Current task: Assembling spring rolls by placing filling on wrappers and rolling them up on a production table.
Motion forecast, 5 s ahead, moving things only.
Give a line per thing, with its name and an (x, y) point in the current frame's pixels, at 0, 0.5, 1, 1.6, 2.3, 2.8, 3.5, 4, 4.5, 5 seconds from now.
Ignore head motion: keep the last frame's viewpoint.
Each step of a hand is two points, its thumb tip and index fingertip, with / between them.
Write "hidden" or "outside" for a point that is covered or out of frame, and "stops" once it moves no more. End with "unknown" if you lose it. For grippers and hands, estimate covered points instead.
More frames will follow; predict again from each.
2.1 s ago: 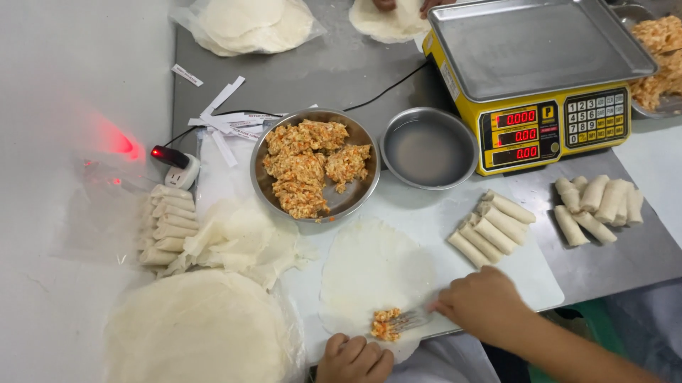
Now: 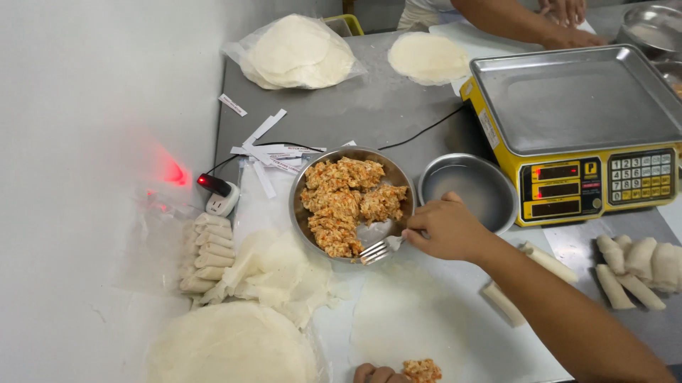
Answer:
metal fork: (393, 244) (381, 233) (403, 281) (442, 360) (442, 346) (428, 323) (445, 363) (428, 310) (377, 240) (393, 242)
right hand: (406, 233)/(422, 241) (387, 229)/(400, 238) (412, 270)/(434, 280) (449, 350)/(471, 352) (449, 338)/(471, 344) (439, 318)/(458, 325) (460, 354)/(480, 362) (439, 308)/(456, 312) (397, 243)/(378, 232) (331, 298)/(318, 295)

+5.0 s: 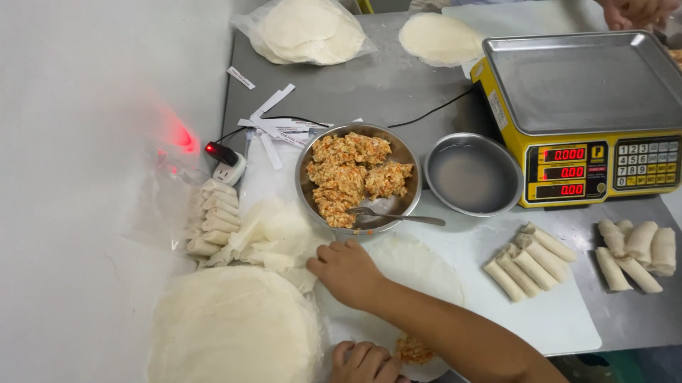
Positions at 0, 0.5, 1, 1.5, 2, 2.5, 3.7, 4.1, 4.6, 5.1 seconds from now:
portion of orange filling: (415, 350) (415, 350) (415, 350) (415, 350) (415, 350) (415, 350) (418, 341) (420, 330) hidden hidden
small torn wrapper strip: hidden (307, 251) (338, 258) (335, 260) (336, 245) (347, 256) (331, 278) stops
crumpled wrapper scraps: (273, 240) (268, 230) (271, 231) (255, 248) stops
left hand: (405, 369)/(395, 368) (290, 256)/(291, 248) (298, 284)/(282, 249) (326, 262)/(330, 271) (325, 248)/(324, 254) (331, 258)/(332, 262) (385, 359)/(390, 360) (388, 335)/(384, 344) (408, 319)/(403, 301) (422, 326)/(416, 330)
right hand: (332, 271)/(319, 268) (322, 262)/(314, 248) (354, 257)/(350, 256) (340, 266)/(338, 259) (354, 239)/(348, 236) (364, 252)/(366, 251) (453, 346)/(435, 337) (449, 330)/(450, 333) (434, 319)/(419, 299) (432, 340)/(420, 330)

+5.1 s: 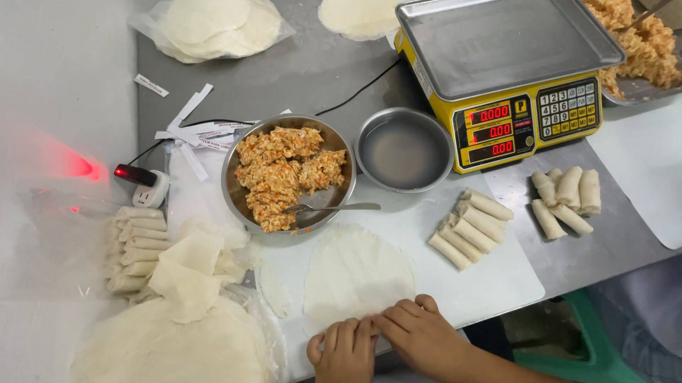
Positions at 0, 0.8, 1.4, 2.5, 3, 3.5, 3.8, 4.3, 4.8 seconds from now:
metal fork: (331, 209) (331, 209) (354, 214) (404, 325) (403, 335) (405, 328) (406, 328) (407, 334) (409, 337)
left hand: (371, 318)/(368, 323) (382, 339)/(369, 318) (362, 318)/(362, 320) (357, 355)/(366, 367) (353, 355)/(358, 360) (375, 348)/(353, 351) (353, 347)/(353, 349) (365, 343)/(352, 350) (364, 346)/(355, 360)
right hand: (389, 327)/(376, 319) (361, 247)/(349, 234) (396, 219)/(380, 217) (454, 334)/(426, 323) (452, 345)/(423, 332) (432, 329)/(420, 326) (434, 323)/(423, 332) (434, 338)/(424, 333) (433, 334)/(430, 349)

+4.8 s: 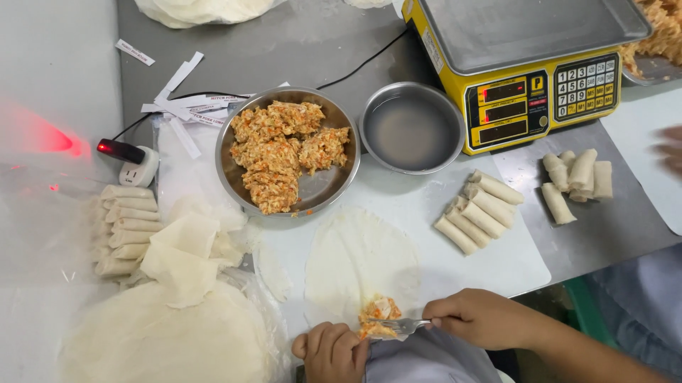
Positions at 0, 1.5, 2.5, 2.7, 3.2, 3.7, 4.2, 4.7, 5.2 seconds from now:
metal fork: (411, 324) (342, 192) stops
portion of orange filling: (379, 317) (359, 294) hidden hidden hidden hidden hidden hidden hidden
left hand: (364, 332)/(354, 346) (366, 307)/(342, 283) (379, 303)/(365, 289) (381, 306)/(371, 299) (376, 321)/(368, 303) (386, 344)/(376, 315) (387, 333)/(376, 317) (389, 329)/(375, 325) (379, 332)/(374, 332)
right hand: (434, 321)/(431, 335) (375, 301)/(361, 279) (393, 313)/(371, 289) (402, 320)/(377, 301) (393, 324)/(375, 303) (404, 334)/(384, 323) (400, 328)/(383, 316) (405, 337)/(383, 322) (388, 333)/(385, 327)

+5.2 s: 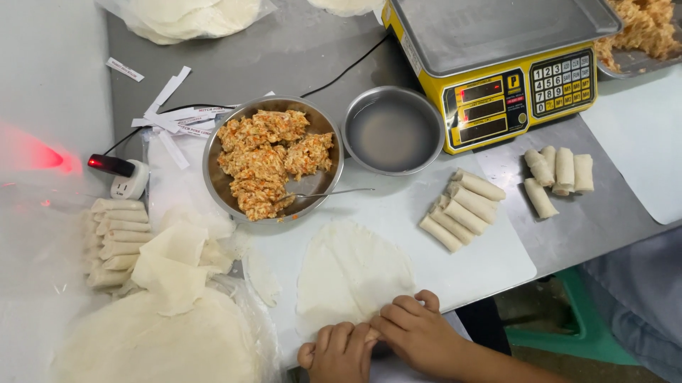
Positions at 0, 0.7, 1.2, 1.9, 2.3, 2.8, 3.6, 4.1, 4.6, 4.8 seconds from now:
left hand: (371, 329)/(366, 329) (343, 331)/(343, 322) (353, 353)/(345, 323) (312, 339)/(324, 326) (370, 318)/(372, 309) (366, 320)/(375, 312) (372, 322)/(372, 325) (363, 320)/(367, 321) (363, 326)/(367, 329) (371, 325)/(368, 326)
right hand: (380, 329)/(377, 324) (406, 314)/(388, 300) (409, 327)/(388, 295) (399, 322)/(371, 301) (406, 322)/(380, 309) (388, 319)/(379, 311) (374, 278)/(358, 264) (390, 182)/(388, 160) (356, 256)/(338, 230) (358, 272)/(335, 245)

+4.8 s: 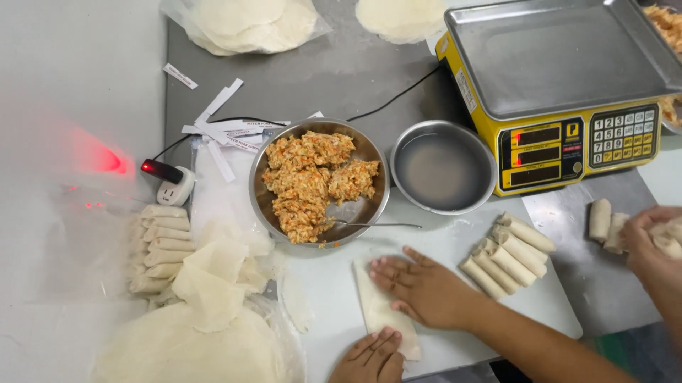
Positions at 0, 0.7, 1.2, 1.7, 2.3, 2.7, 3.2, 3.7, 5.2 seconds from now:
round spring roll wrapper: (385, 309) (382, 313) (386, 311) (385, 307) (378, 302) (378, 300) (376, 294) stops
left hand: (401, 363)/(397, 363) (402, 357)/(402, 343) (399, 354)/(402, 343) (402, 368)/(400, 353) (386, 335)/(382, 333) (387, 345)/(380, 325) (371, 321)/(380, 317) (374, 327)/(375, 309) (362, 300)/(366, 301)
right hand: (392, 305)/(370, 273) (383, 327)/(356, 300) (369, 277)/(351, 248) (405, 328)/(391, 312) (394, 335)/(390, 332) (399, 334)/(389, 321) (399, 315)/(386, 311) (393, 321)/(384, 304) (391, 302)/(385, 294)

